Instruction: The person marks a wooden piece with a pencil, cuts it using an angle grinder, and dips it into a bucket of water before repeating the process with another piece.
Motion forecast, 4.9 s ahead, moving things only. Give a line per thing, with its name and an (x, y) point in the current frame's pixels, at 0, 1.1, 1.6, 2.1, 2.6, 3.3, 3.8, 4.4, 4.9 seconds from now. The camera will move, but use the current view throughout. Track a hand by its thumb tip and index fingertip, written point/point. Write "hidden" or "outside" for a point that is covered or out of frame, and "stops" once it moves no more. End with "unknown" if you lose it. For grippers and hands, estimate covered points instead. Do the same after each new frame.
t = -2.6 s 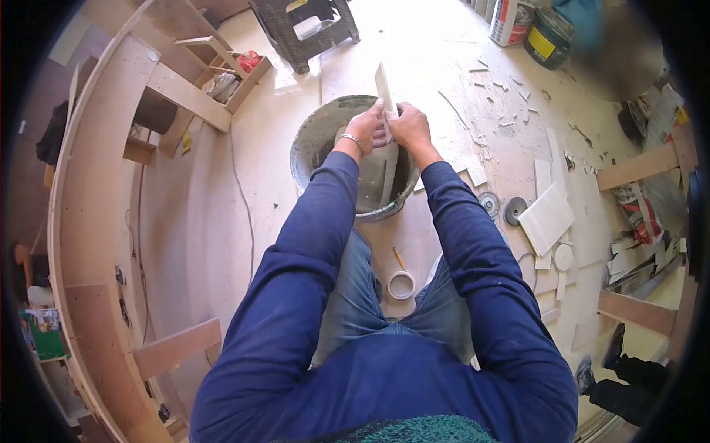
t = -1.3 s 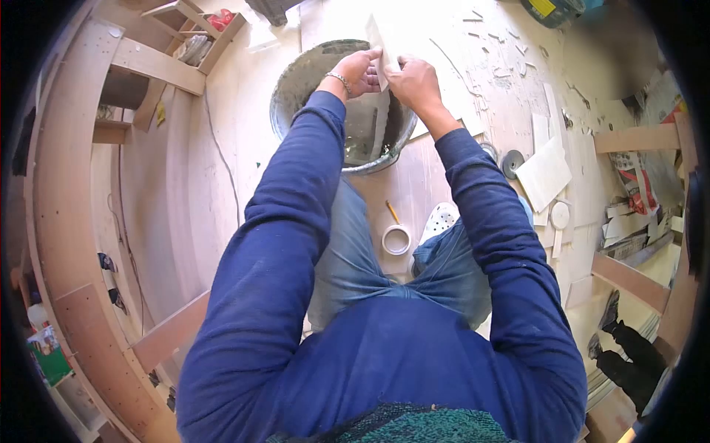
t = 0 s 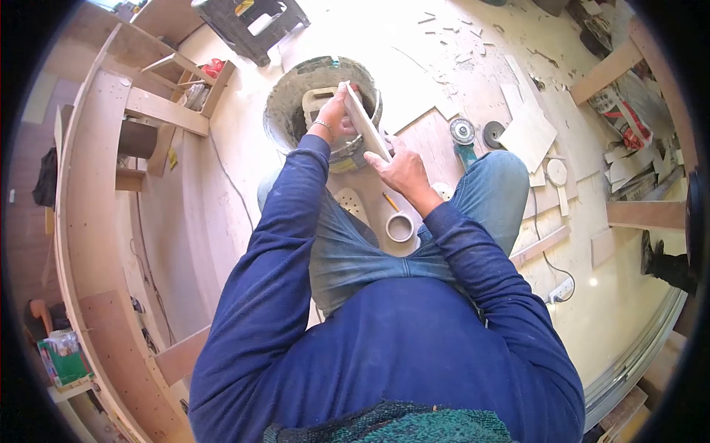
long white tile strip: (367, 122) (360, 116) (360, 92) (355, 76) stops
cement-stained bucket with a plastic jug inside: (323, 113) (323, 113) (322, 90) (320, 78) stops
left hand: (347, 82)/(355, 97) (294, 144)/(303, 143) (317, 114)/(328, 110) (307, 90)/(323, 92) (291, 104)/(297, 114) (341, 375)/(375, 374) (417, 272)/(440, 264) (421, 213)/(458, 181) (223, 155)/(224, 149)
right hand: (371, 154)/(389, 139) (371, 149)/(367, 141) (366, 116)/(363, 113) (361, 93)/(363, 98) (386, 74)/(412, 72) unknown

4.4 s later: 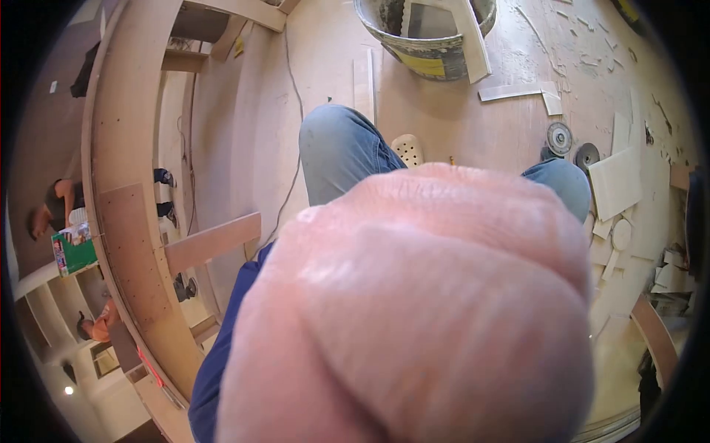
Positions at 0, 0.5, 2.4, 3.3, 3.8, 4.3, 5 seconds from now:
teal angle grinder: (556, 144) (556, 144) (467, 30) (576, 71) (587, 101) (598, 114) (551, 52)
left hand: outside (262, 82)/(267, 73) (490, 57)/(502, 49) (541, 157)/(556, 90) (534, 143)/(545, 80) (393, 92)/(384, 63) (342, 182)/(298, 144)
right hand: (537, 143)/(535, 147) (554, 138)/(548, 140) (475, 122)/(511, 60) (582, 102)/(567, 99) (588, 112)/(580, 113) (614, 116)/(603, 115) (568, 49)/(554, 45)

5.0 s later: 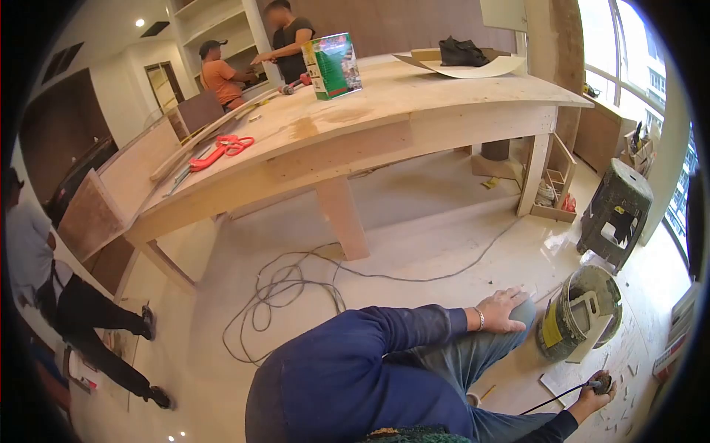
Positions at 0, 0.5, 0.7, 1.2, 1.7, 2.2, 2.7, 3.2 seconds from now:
teal angle grinder: (601, 383) (601, 389) (601, 388) (599, 396) (611, 400) (619, 413) (613, 367) (615, 356)
left hand: (520, 327)/(525, 291) (541, 161)/(586, 154) unknown
right hand: (614, 380)/(611, 375) (614, 387)/(610, 383) (614, 384)/(609, 380) (613, 393)/(608, 387) (620, 403)/(617, 393) (604, 412)/(606, 412) (600, 370)/(600, 367) (596, 361)/(601, 367)

